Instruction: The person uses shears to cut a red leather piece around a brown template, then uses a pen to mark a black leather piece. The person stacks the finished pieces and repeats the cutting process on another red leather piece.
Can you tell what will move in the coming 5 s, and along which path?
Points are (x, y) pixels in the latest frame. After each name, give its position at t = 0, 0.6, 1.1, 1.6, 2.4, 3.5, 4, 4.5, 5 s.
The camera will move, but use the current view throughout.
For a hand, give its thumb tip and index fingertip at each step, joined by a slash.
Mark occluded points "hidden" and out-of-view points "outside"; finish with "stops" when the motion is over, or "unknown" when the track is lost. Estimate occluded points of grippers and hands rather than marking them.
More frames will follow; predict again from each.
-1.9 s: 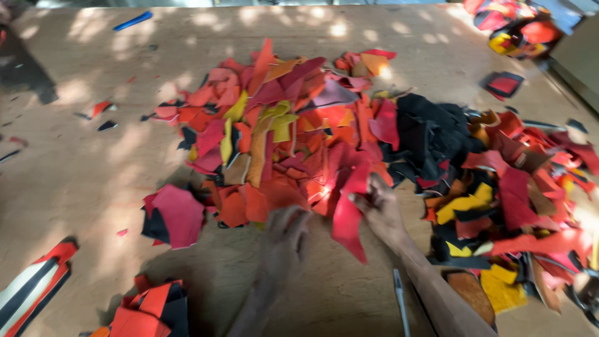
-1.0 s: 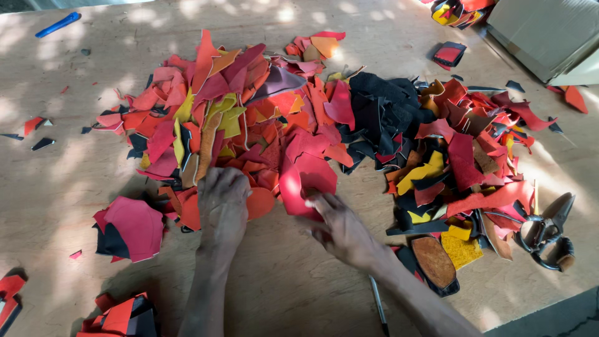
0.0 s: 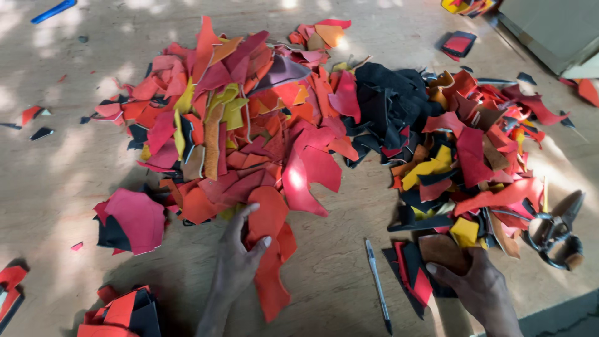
red leather piece: (285, 242) (284, 232) (280, 238) (280, 238) (279, 236) (279, 221) (282, 226) (320, 221) (442, 216)
brown template: (443, 254) (430, 217) (352, 193) (321, 218) (326, 221) (322, 210) (305, 228) (341, 234) (464, 237)
rounded black leather piece: (442, 284) (430, 236) (345, 206) (349, 196) stops
long red leather strip with rounded end: (269, 248) (257, 231) (243, 242) (229, 227) (220, 233) stops
left hand: (270, 233)/(255, 200) (251, 223)/(244, 204) (264, 244)/(230, 222) (260, 232)/(241, 209) (282, 233)/(265, 231) (255, 229)/(263, 217) (261, 228)/(267, 215) (330, 241)/(323, 213) (446, 233)/(445, 210)
right hand: (434, 268)/(470, 252) (439, 239)/(448, 211) (359, 199)/(371, 186) (334, 218)/(330, 204) (330, 223)/(327, 209) (339, 210)/(333, 202) (317, 226)/(316, 220) (351, 237)/(359, 233) (476, 239)/(467, 242)

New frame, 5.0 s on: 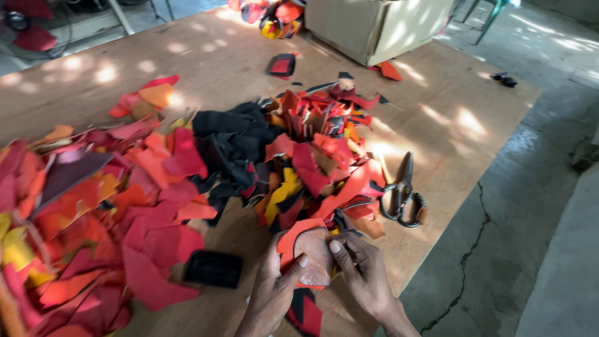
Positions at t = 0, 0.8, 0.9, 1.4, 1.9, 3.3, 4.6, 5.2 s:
red leather piece: (293, 243) (349, 213) (350, 214) (315, 229) (128, 312) outside (121, 328) outside
brown template: (314, 256) (381, 217) (380, 219) (332, 250) outside outside outside outside
black-handled shears: (403, 191) (408, 196) (414, 196) (362, 203) (185, 308) (206, 276) (200, 280) (220, 283)
left hand: (307, 255)/(303, 231) (357, 230)/(356, 217) (358, 231)/(357, 224) (312, 245)/(314, 215) (139, 317)/(149, 297) outside/(161, 307) (112, 332)/(128, 315) (89, 336)/(69, 315)
right hand: (333, 246)/(331, 251) (395, 212)/(427, 201) (398, 215)/(426, 207) (347, 250)/(364, 223) (212, 283)/(195, 300) (201, 300)/(210, 268) (197, 303)/(206, 274) (216, 317)/(216, 303)

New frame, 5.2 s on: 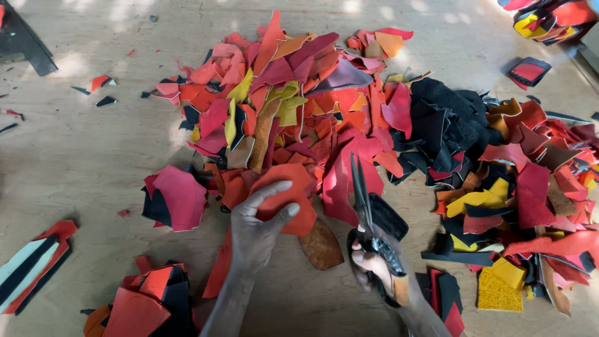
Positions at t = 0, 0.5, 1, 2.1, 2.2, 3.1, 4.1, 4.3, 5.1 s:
red leather piece: (288, 197) (305, 198) (303, 196) (298, 191) (299, 192) (303, 194) (313, 201) stops
black-handled shears: (373, 234) (346, 255) (344, 255) (344, 253) (344, 254) (346, 257) stops
left hand: (294, 206)/(287, 183) (315, 208)/(307, 182) (312, 206)/(304, 179) (309, 201)/(297, 177) (310, 201)/(298, 177) (313, 204)/(302, 178) (322, 211)/(313, 184) stops
right hand: (357, 257)/(358, 246) (353, 258)/(341, 239) (344, 257)/(337, 251) (338, 280)/(343, 261) (337, 279)/(342, 261) (341, 279)/(347, 269) (345, 280)/(347, 266) (343, 279)/(346, 263) (343, 272)/(348, 263)

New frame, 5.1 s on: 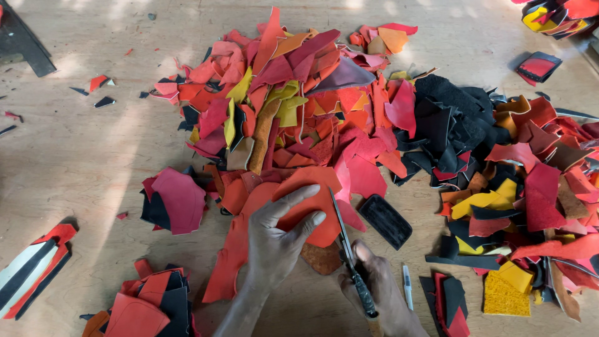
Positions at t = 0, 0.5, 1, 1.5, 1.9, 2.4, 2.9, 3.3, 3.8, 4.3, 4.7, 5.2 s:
red leather piece: (311, 204) (312, 205) (312, 205) (322, 215) (324, 215) (325, 217) (325, 217) (335, 227) (336, 228) (329, 218) (310, 213) (300, 226)
black-handled shears: (350, 259) (351, 258) (351, 259) (357, 256) (358, 258) (359, 260) (358, 258) (364, 258) (366, 260) (359, 247) (381, 212) (381, 202)
left hand: (323, 217)/(314, 188) (322, 217)/(314, 188) (323, 217)/(315, 189) (335, 228)/(329, 198) (335, 229)/(330, 199) (337, 230)/(333, 201) (336, 231)/(332, 200) (346, 241)/(343, 211) (348, 242)/(345, 212) (335, 228)/(323, 186) (309, 216)/(294, 184) (293, 226)/(285, 203)
right hand: (343, 274)/(348, 265) (345, 276)/(353, 272) (350, 267)/(353, 270) (346, 271)/(347, 254) (350, 273)/(352, 262) (352, 275)/(348, 263) (348, 272)/(345, 259) (352, 270)/(347, 254) (357, 275)/(347, 251) (346, 260)/(353, 257) (378, 230)/(399, 223) (366, 233)/(383, 213)

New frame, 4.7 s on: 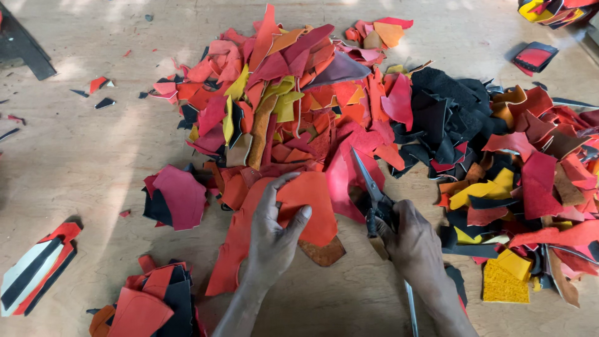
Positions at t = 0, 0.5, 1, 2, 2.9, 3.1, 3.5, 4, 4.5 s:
red leather piece: (309, 206) (299, 219) (285, 219) (313, 232) (313, 230) (316, 231) (314, 237) (319, 239) (315, 243)
brown template: (324, 252) (324, 252) (322, 237) (338, 235) (329, 233) (330, 234) (329, 235) (340, 231) (333, 237)
black-handled shears: (380, 204) (379, 195) (374, 192) stops
left hand: (308, 208)/(293, 178) (292, 219)/(284, 196) (271, 223)/(271, 200) (307, 238)/(308, 213) (314, 240)/(318, 213) (313, 241)/(320, 215) (284, 220)/(321, 215) (304, 235)/(315, 224) (296, 231)/(317, 226)
right hand: (377, 222)/(397, 214) (365, 225)/(382, 205) (320, 258)/(330, 223) (356, 233)/(354, 224) (353, 233)/(352, 230) (351, 232)/(355, 233) (351, 234)/(356, 238) (362, 229)/(363, 226) (353, 236)/(352, 227)

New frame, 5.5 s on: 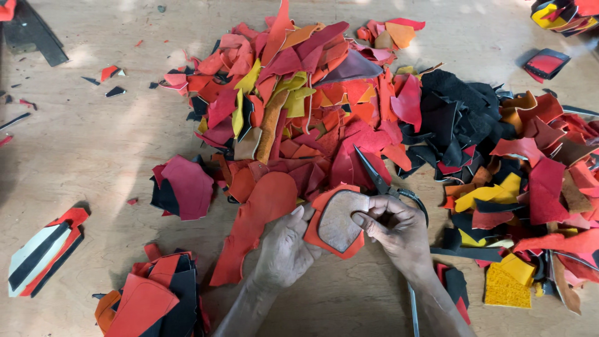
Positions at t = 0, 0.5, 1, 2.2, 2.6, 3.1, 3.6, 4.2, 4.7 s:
brown template: (342, 220) (338, 220) (338, 221) (335, 224) (335, 223) (336, 225) (338, 229) stops
left hand: (296, 208)/(332, 207) (293, 205)/(332, 204) (292, 206)/(329, 200) (323, 239)/(332, 207) (320, 236)/(329, 206) (324, 237)/(331, 204) (326, 241)/(333, 209) (331, 236)/(334, 214) (331, 237)/(335, 221)
right hand: (358, 219)/(361, 208) (355, 218)/(357, 206) (355, 221)/(357, 207) (351, 226)/(357, 212) (382, 199)/(360, 204) (357, 216)/(354, 201) (356, 219)/(356, 206) (354, 220)/(358, 213) (354, 223)/(355, 217)

